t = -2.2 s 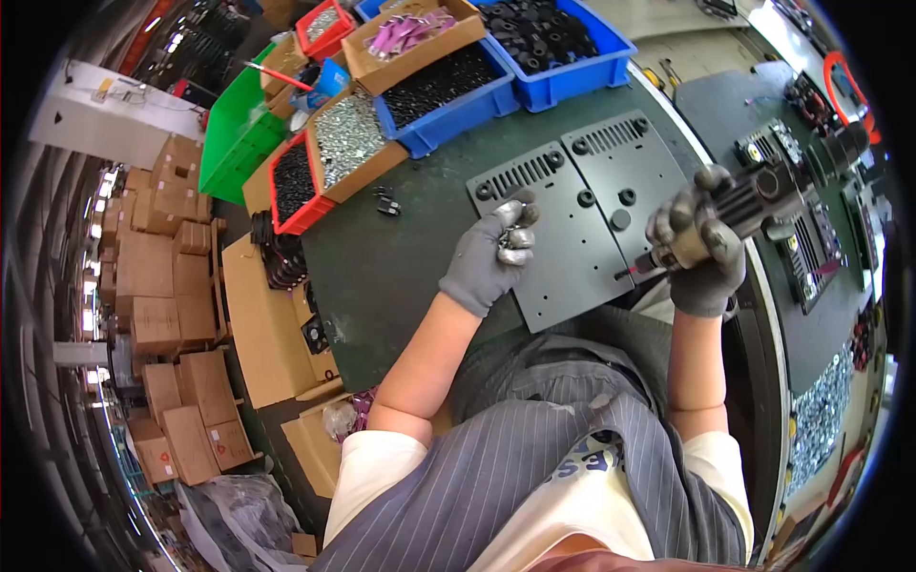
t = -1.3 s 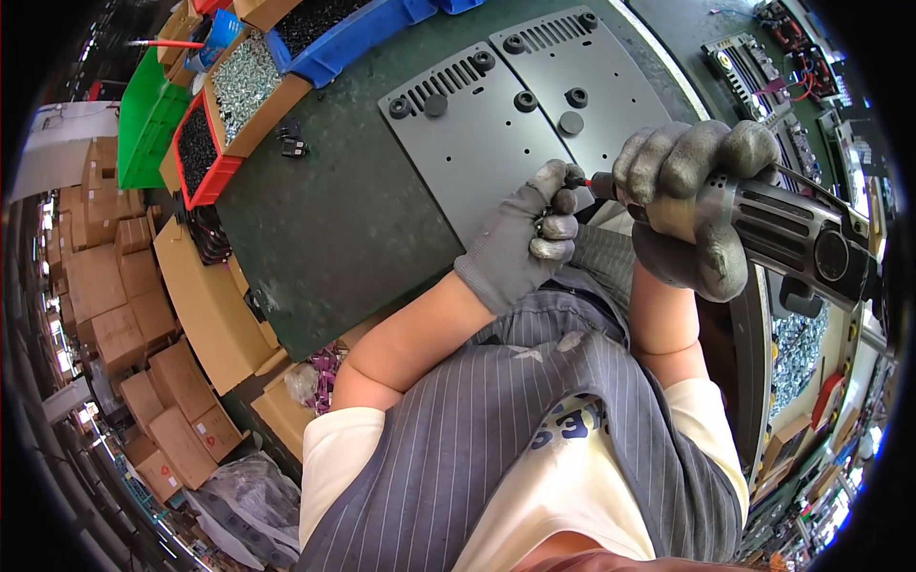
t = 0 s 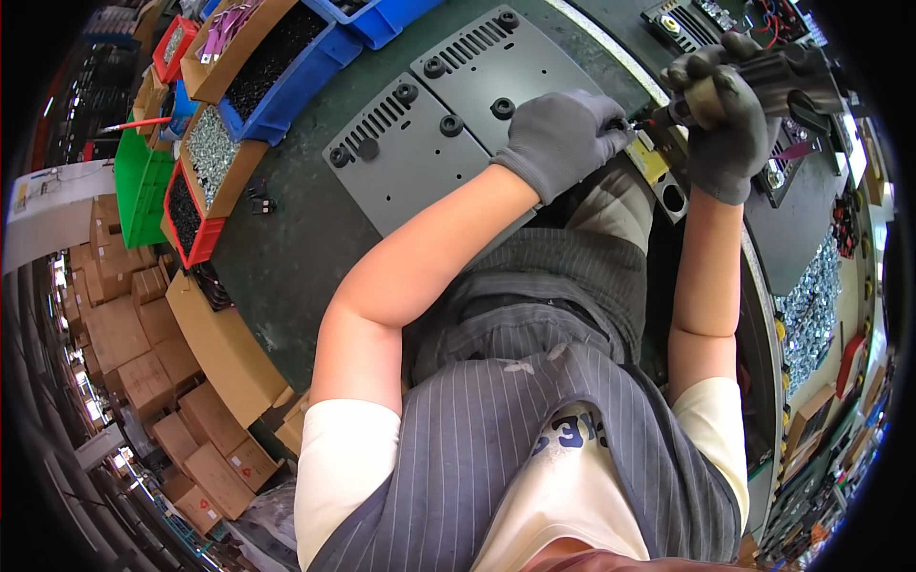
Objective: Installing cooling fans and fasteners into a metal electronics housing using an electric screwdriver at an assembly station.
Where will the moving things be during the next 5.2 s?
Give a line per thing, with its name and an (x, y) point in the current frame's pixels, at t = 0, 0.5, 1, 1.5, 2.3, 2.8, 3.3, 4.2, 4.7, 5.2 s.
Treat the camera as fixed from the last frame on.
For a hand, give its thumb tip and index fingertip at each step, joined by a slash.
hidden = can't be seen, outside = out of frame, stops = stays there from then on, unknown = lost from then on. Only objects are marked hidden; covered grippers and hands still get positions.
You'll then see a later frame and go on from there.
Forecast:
pneumatic screwdriver: (744, 89) (693, 47) (721, 52) (700, 171) (734, 139) (645, 101) (584, 56) (597, 144) (595, 190) (688, 144)
black rubber foot: (502, 109) (502, 109) (502, 109) (502, 109) (509, 108) (545, 182) (538, 180) stops
handful of silver screws: hidden hidden (480, 172) (508, 227) hidden hidden hidden (464, 230) hidden hidden
left hand: (632, 140)/(620, 118) (624, 127)/(610, 103) (490, 127)/(517, 115) (512, 161)/(556, 188) (517, 121)/(504, 93) (556, 197)/(545, 173) (550, 188)/(539, 169) (460, 172)/(500, 192) (476, 176)/(514, 188) (468, 141)/(455, 115)
right hand: (734, 86)/(724, 35) (653, 65)/(647, 31) (695, 76)/(672, 2) (690, 201)/(691, 57) (749, 149)/(722, 65) (575, 135)/(585, 68) (538, 133)/(514, 61) (629, 169)/(569, 12) (618, 226)/(608, 57) (709, 148)/(664, 47)

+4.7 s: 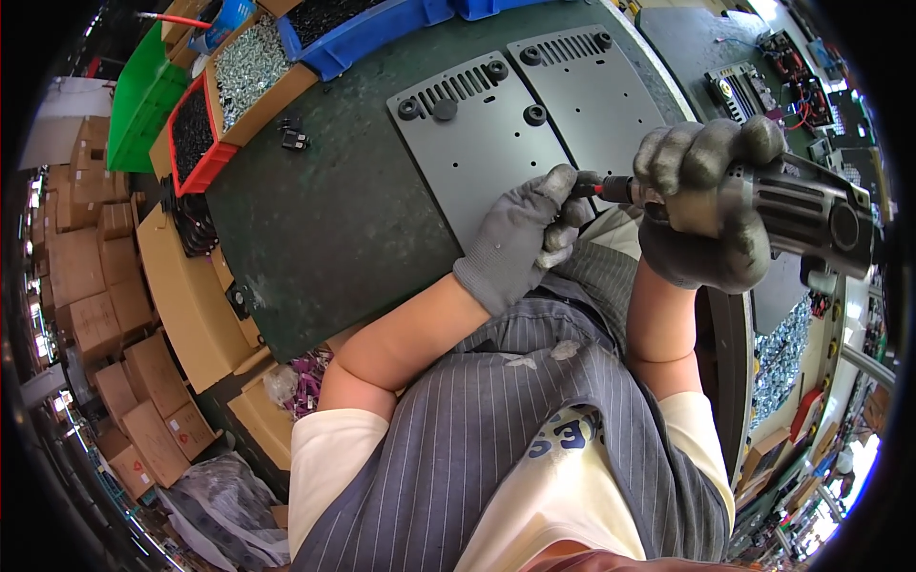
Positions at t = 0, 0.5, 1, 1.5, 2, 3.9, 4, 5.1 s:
pneumatic screwdriver: (737, 204) (761, 193) (696, 164) (680, 154) (750, 191) (720, 215) (715, 215) (573, 209)
black rubber foot: (534, 114) (539, 121) (582, 210) (575, 209) (575, 209) (575, 209) (575, 209) hidden
black rubber foot: (444, 109) (444, 109) (444, 109) (444, 109) (444, 109) (452, 99) (449, 100) (499, 249)
left hand: (565, 166)/(592, 187) (540, 134)/(533, 106) (582, 223)/(579, 198) (522, 162)/(537, 150) (523, 153)/(552, 154) (461, 114)/(453, 86) (460, 113)/(451, 86) (515, 265)/(500, 239)
right hand: (744, 234)/(772, 128) (777, 200)/(761, 121) (644, 176)/(655, 120) (601, 194)/(612, 135) (759, 227)/(757, 92) (732, 240)/(743, 138) (728, 242)/(733, 138) (502, 249)/(507, 176)

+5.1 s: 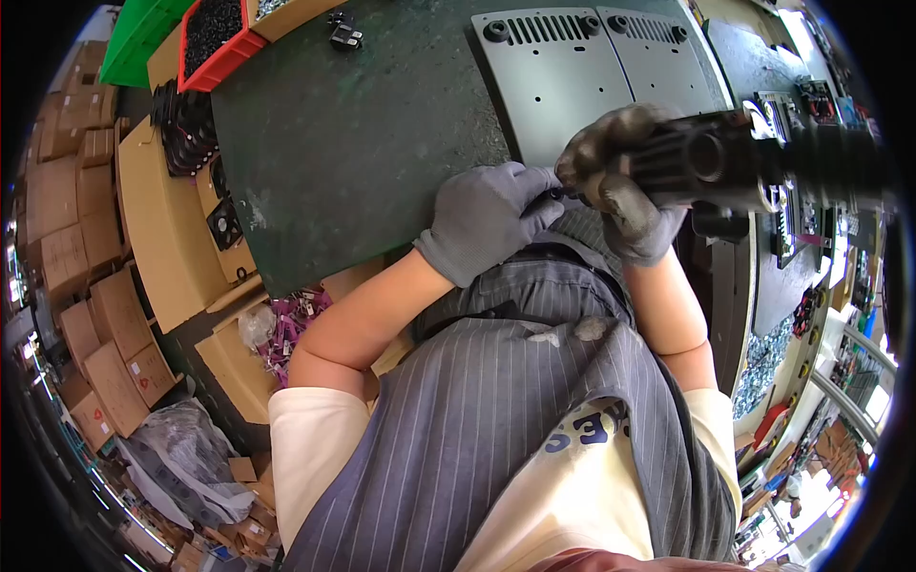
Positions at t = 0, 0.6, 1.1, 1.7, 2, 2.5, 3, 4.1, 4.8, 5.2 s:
pneumatic screwdriver: (694, 160) (686, 85) (627, 191) (571, 119) (564, 124) (562, 125) (563, 125) (566, 132) (645, 236) (664, 283)
small black screws: hidden hidden hidden hidden hidden hidden hidden hidden (527, 104) (602, 147)
left hand: (566, 213)/(550, 185) (564, 198)/(540, 146) (552, 170)/(567, 95) outside outside (225, 46)/(209, 33) (200, 27)/(203, 29) (202, 27)/(195, 26) (523, 116)/(530, 95) (596, 150)/(612, 135)
right hand: (615, 181)/(627, 111) (613, 158)/(605, 59) (666, 148)/(617, 106) (571, 160)/(556, 126) (573, 168)/(551, 124) (573, 178)/(555, 132) (573, 171)/(558, 133) (574, 173)/(552, 129) (661, 307)/(630, 223) (670, 352)/(653, 271)

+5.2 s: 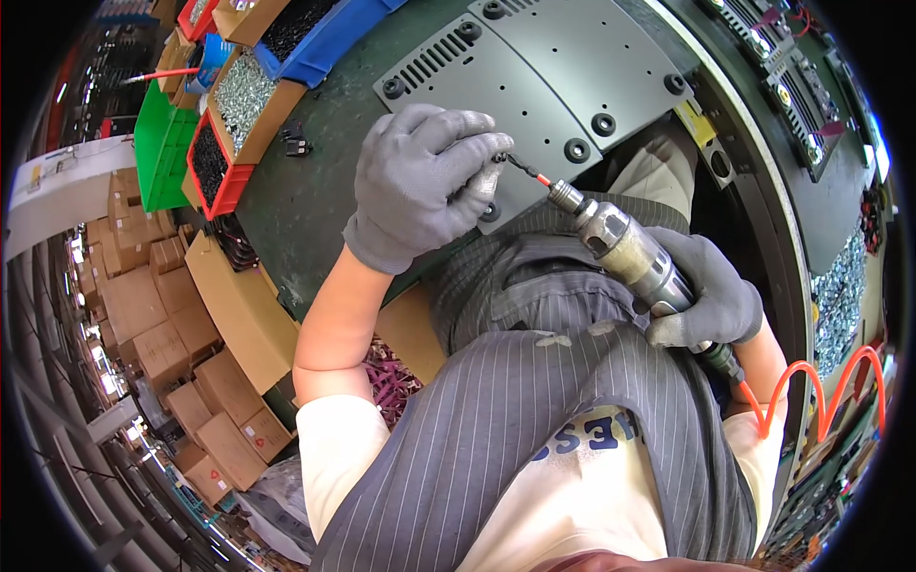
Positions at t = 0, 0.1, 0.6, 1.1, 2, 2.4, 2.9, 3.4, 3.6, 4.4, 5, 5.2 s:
pneumatic screwdriver: (637, 263) (641, 267) (658, 276) (646, 258) (659, 256) (662, 252) (665, 249) (659, 265) (655, 264) (648, 271) stops
small black screws: (499, 157) (508, 157) (539, 164) (543, 138) hidden hidden hidden (571, 144) (554, 146) (558, 155) (561, 163) (561, 167)
left hand: (495, 163)/(503, 141) (503, 161)/(511, 141) (536, 171)/(546, 156) (544, 140)/(562, 119) (597, 138)/(600, 126) (596, 136)/(600, 125) (591, 134)/(597, 122) (563, 146)/(573, 130) (546, 151)/(554, 137) (545, 163)/(555, 150) (550, 169)/(559, 153) (551, 171)/(558, 154)
right hand: (656, 341)/(627, 252) (657, 343)/(630, 253) (673, 349)/(648, 269) (653, 321)/(639, 241) (661, 305)/(655, 245) (663, 296)/(661, 235) (670, 298)/(667, 231) (671, 332)/(652, 247) (666, 330)/(644, 248) (661, 337)/(642, 256) (665, 346)/(646, 259) (661, 347)/(643, 259)

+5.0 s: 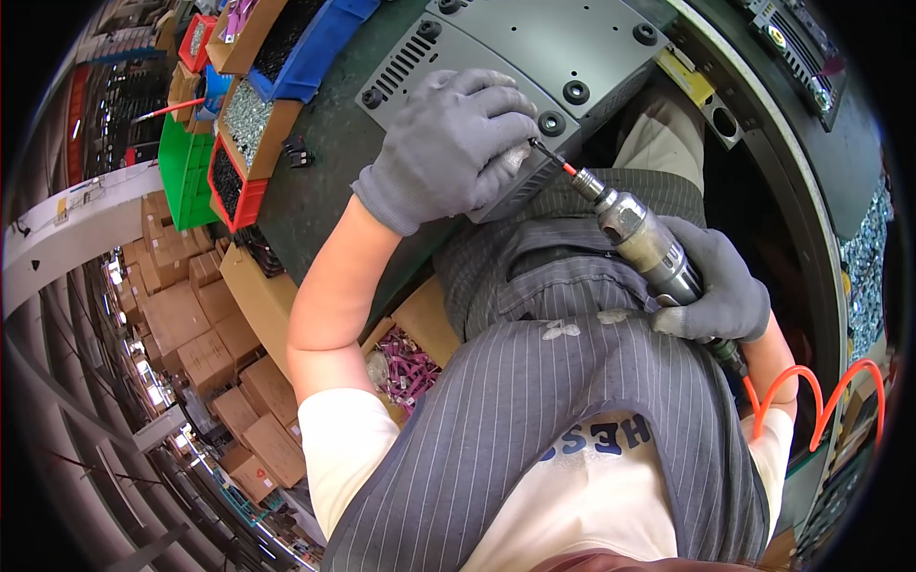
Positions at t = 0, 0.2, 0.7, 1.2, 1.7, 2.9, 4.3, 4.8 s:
pneumatic screwdriver: (650, 250) (647, 250) (644, 233) (648, 207) (637, 207) (692, 193) (782, 99) (782, 99)
gray metal housing panel: (444, 93) (444, 93) (444, 93) (436, 116) (432, 80) (437, 62) (415, 127) (411, 97)
gray metal housing panel: (558, 39) (558, 39) (558, 39) (558, 39) (558, 39) (558, 39) (555, 28) (582, 25)
black rubber foot: (575, 92) (575, 92) (575, 92) (575, 92) (575, 92) (575, 92) (589, 42) hidden
black rubber foot: (551, 123) (551, 123) (551, 123) (556, 127) (469, 37) (470, 31) (492, 82) hidden
black rubber foot: (473, 200) (473, 200) (473, 200) (480, 173) hidden hidden (447, 63) hidden
left hand: (522, 149)/(530, 131) (524, 151)/(530, 133) (498, 249)/(486, 227) (482, 237)/(456, 231) (463, 112)/(434, 85) (455, 108)/(437, 81) (361, 236)/(348, 203) (373, 224)/(344, 209)
right hand: (667, 326)/(644, 232) (661, 327)/(643, 233) (659, 305)/(626, 219) (668, 297)/(635, 196) (662, 299)/(626, 188) (705, 280)/(695, 182) (597, 181)/(566, 181) (699, 80)/(691, 41)

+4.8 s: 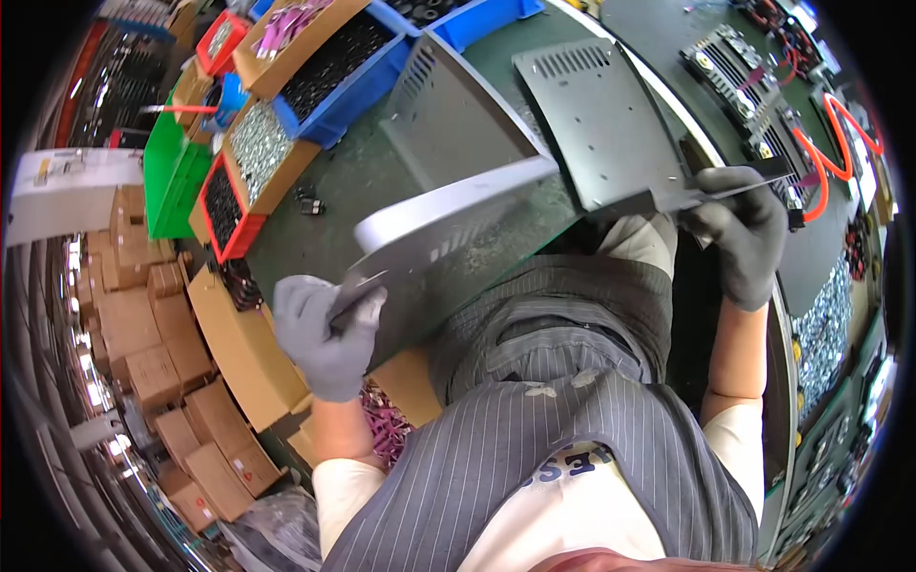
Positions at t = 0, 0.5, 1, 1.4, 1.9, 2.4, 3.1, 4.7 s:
gray metal housing panel: (608, 136) (553, 108) (564, 90) stops
red and black rocker switch: (312, 207) (312, 207) (312, 207) (312, 207) (330, 199) (401, 73) (684, 83) (702, 75)
red and black rocker switch: (305, 194) (305, 194) (305, 194) (305, 194) (319, 175) (362, 122) hidden (544, 202)
left hand: (394, 294)/(369, 276) (478, 283)/(466, 267) (484, 365)/(501, 314) (435, 332)/(423, 282) (350, 182)/(299, 170) (350, 56)/(411, 24) (624, 32)/(612, 25) (511, 210)/(482, 148)
right hand: (701, 212)/(702, 177) (642, 124)/(637, 102) (724, 114)/(703, 82) (711, 122)/(693, 106) (689, 129)/(676, 113) (623, 146)/(646, 61) (678, 106)/(691, 76) (594, 233)/(581, 198)

